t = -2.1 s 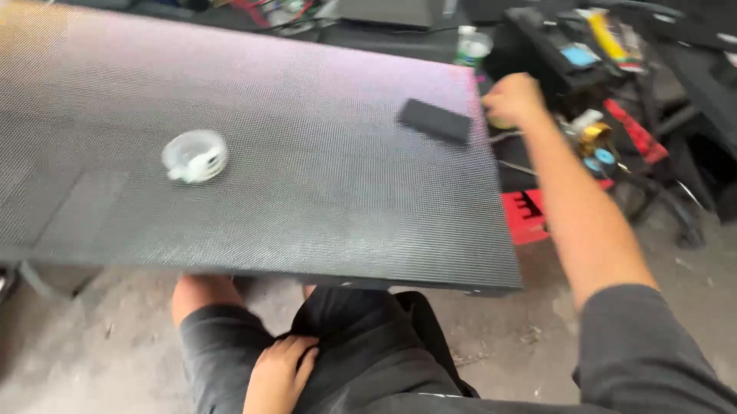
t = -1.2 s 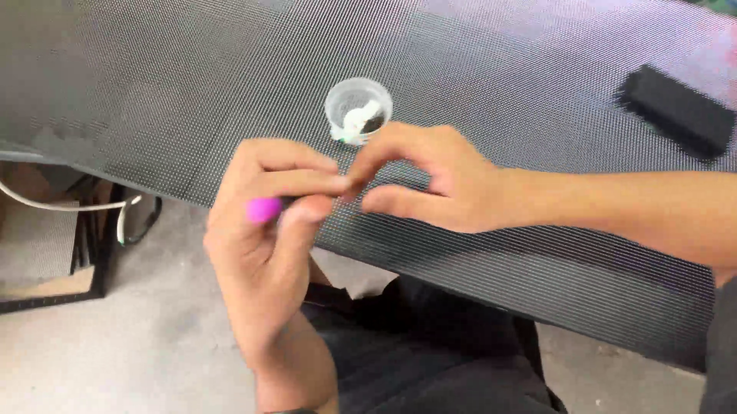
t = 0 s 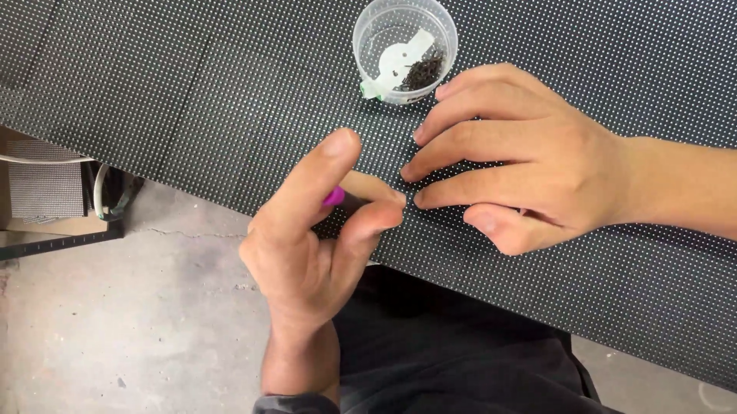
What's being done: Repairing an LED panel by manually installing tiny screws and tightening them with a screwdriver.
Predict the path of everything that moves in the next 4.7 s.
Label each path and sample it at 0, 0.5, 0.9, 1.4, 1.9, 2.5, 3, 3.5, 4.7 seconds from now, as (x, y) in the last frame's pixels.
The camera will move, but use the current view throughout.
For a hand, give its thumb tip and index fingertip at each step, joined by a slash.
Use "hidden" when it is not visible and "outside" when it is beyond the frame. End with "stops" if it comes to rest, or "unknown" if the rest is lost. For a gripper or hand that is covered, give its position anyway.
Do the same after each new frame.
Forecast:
small black screwdriver with magenta cap: (349, 202) (356, 206) (371, 210) (391, 214) (412, 220) hidden hidden hidden hidden
left hand: (393, 213)/(344, 148) (400, 212)/(346, 157) (440, 261)/(406, 193) (438, 232)/(455, 218) (443, 232)/(453, 229) (448, 251)/(466, 221) (466, 268)/(473, 238) (465, 259)/(462, 220) (425, 237)/(458, 245)
right hand: (472, 204)/(423, 199) (469, 203)/(423, 199) (473, 204)/(424, 193) (480, 195)/(434, 191) (494, 165)/(442, 167) (503, 125)/(442, 140) (500, 122)/(443, 136) (504, 122)/(446, 137) (515, 196)/(468, 204)

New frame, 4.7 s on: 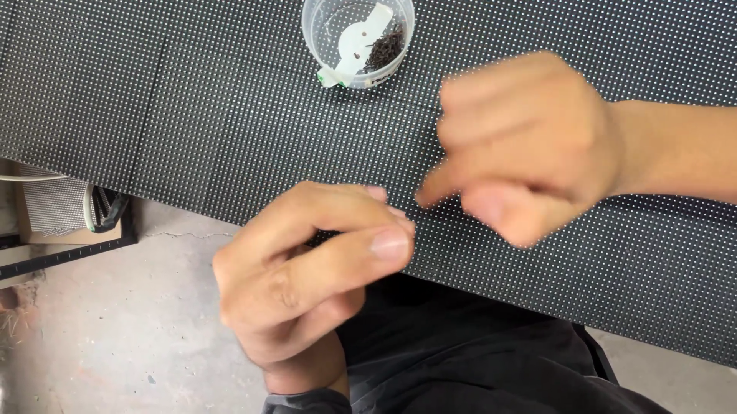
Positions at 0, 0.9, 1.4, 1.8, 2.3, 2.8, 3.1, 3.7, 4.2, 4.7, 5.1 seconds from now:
left hand: (364, 243)/(394, 252) (383, 202)/(365, 207) (407, 175)/(402, 153) (403, 179)/(396, 150) (406, 185)/(403, 152) (412, 186)/(406, 159) (409, 184)/(409, 161) (463, 201)/(469, 197) (486, 205)/(496, 190) (487, 210)/(484, 171) (468, 215)/(499, 202)
right hand: (463, 190)/(424, 200) (487, 94)/(451, 169) (449, 118)/(438, 156) (454, 118)/(439, 158) (451, 121)/(440, 157) (447, 125)/(438, 159) (445, 131)/(440, 160) (447, 126)/(425, 166) (455, 88)/(427, 138) (460, 68)/(413, 122) (460, 67)/(408, 127)

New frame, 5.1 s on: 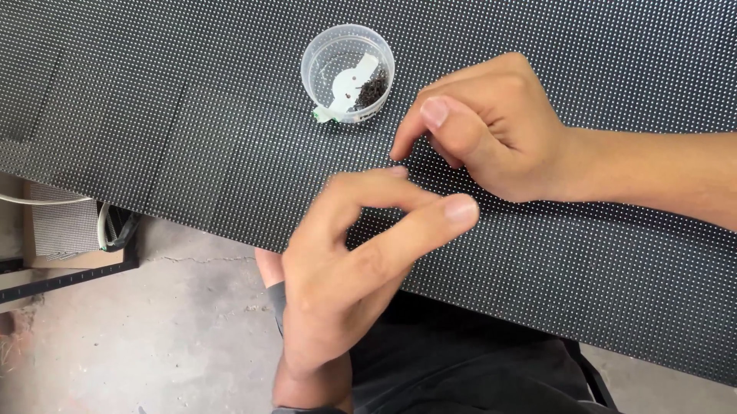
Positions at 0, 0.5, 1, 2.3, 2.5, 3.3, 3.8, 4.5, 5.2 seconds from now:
small black screwdriver with magenta cap: hidden hidden hidden hidden hidden (307, 177) (328, 179) (337, 181) hidden
left hand: (442, 223)/(461, 210) (421, 199)/(447, 196) (427, 200)/(446, 190) (415, 212)/(456, 195) (411, 212)/(451, 187) (322, 166)/(272, 134) (343, 158)/(309, 133) (354, 158)/(323, 134) (365, 180)/(378, 174)
right hand: (430, 106)/(395, 152) (419, 112)/(402, 144) (414, 117)/(400, 146) (422, 113)/(399, 144) (423, 112)/(403, 146) (413, 153)/(387, 168) (416, 164)/(385, 177) (414, 163)/(387, 178) (419, 153)/(402, 169)

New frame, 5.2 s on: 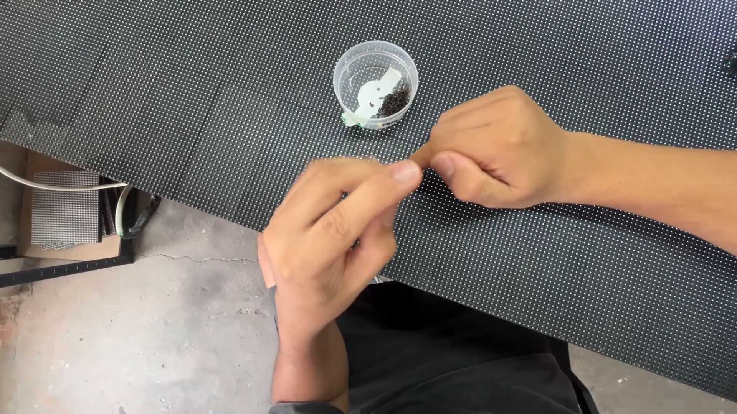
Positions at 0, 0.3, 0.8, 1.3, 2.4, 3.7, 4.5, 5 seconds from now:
left hand: (388, 178)/(403, 172) (427, 202)/(412, 167) (403, 185)/(426, 167) (404, 193)/(418, 172) (397, 190)/(422, 163) (388, 164)/(385, 114) (394, 160)/(394, 117) (389, 140)/(393, 97)
right hand: (435, 159)/(416, 174) (446, 134)/(416, 153) (441, 135)/(400, 150) (437, 136)/(396, 151) (440, 144)/(396, 143) (436, 134)/(400, 131) (491, 235)/(488, 227) unknown

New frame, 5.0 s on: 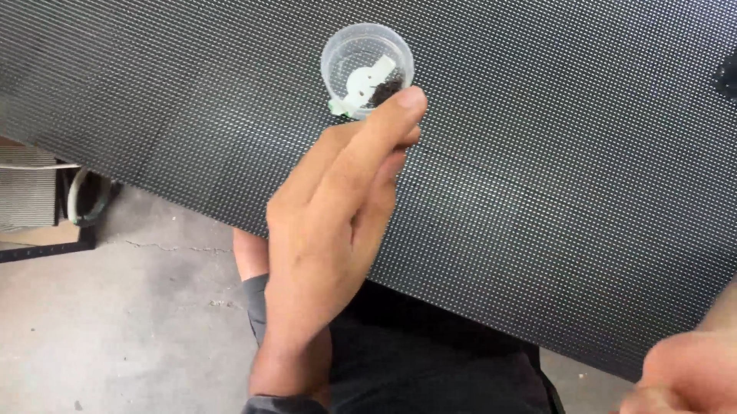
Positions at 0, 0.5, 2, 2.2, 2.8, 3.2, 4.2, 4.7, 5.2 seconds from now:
small black screwdriver with magenta cap: hidden (395, 152) hidden hidden (381, 160) (388, 158) (403, 155) (408, 158) (414, 160)
left hand: (394, 148)/(407, 104) (399, 137)/(420, 103) (402, 157)/(417, 106) (388, 146)/(402, 91) (409, 157)/(405, 110) (414, 154)/(430, 123) (408, 146)/(430, 112) (407, 147)/(438, 118) (409, 150)/(439, 113)

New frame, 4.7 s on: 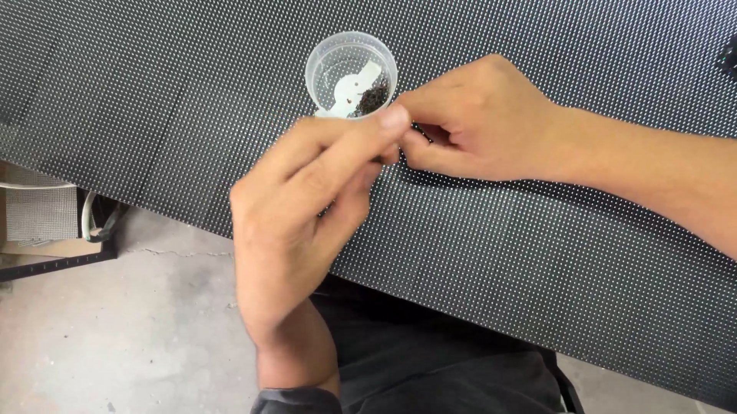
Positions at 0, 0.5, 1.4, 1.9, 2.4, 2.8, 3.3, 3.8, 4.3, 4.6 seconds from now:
small black screwdriver with magenta cap: (371, 158) (376, 160) (407, 156) (416, 157) (419, 159) (414, 155) (414, 158) hidden hidden hidden
left hand: (372, 147)/(391, 119) (375, 151)/(393, 114) (425, 148)/(422, 108) (431, 151)/(431, 113) (437, 153)/(443, 113) (431, 150)/(432, 110) (432, 153)/(433, 115) (440, 169)/(463, 155) (440, 173)/(475, 156) (434, 170)/(471, 155)
right hand: (395, 137)/(400, 138) (392, 138)/(395, 137) (422, 122)/(421, 150) (441, 122)/(421, 151) (444, 108)/(435, 144) (441, 109)/(425, 142) (439, 108)/(439, 145) (440, 102)/(419, 141) (439, 97)/(417, 134) (435, 97)/(417, 135)

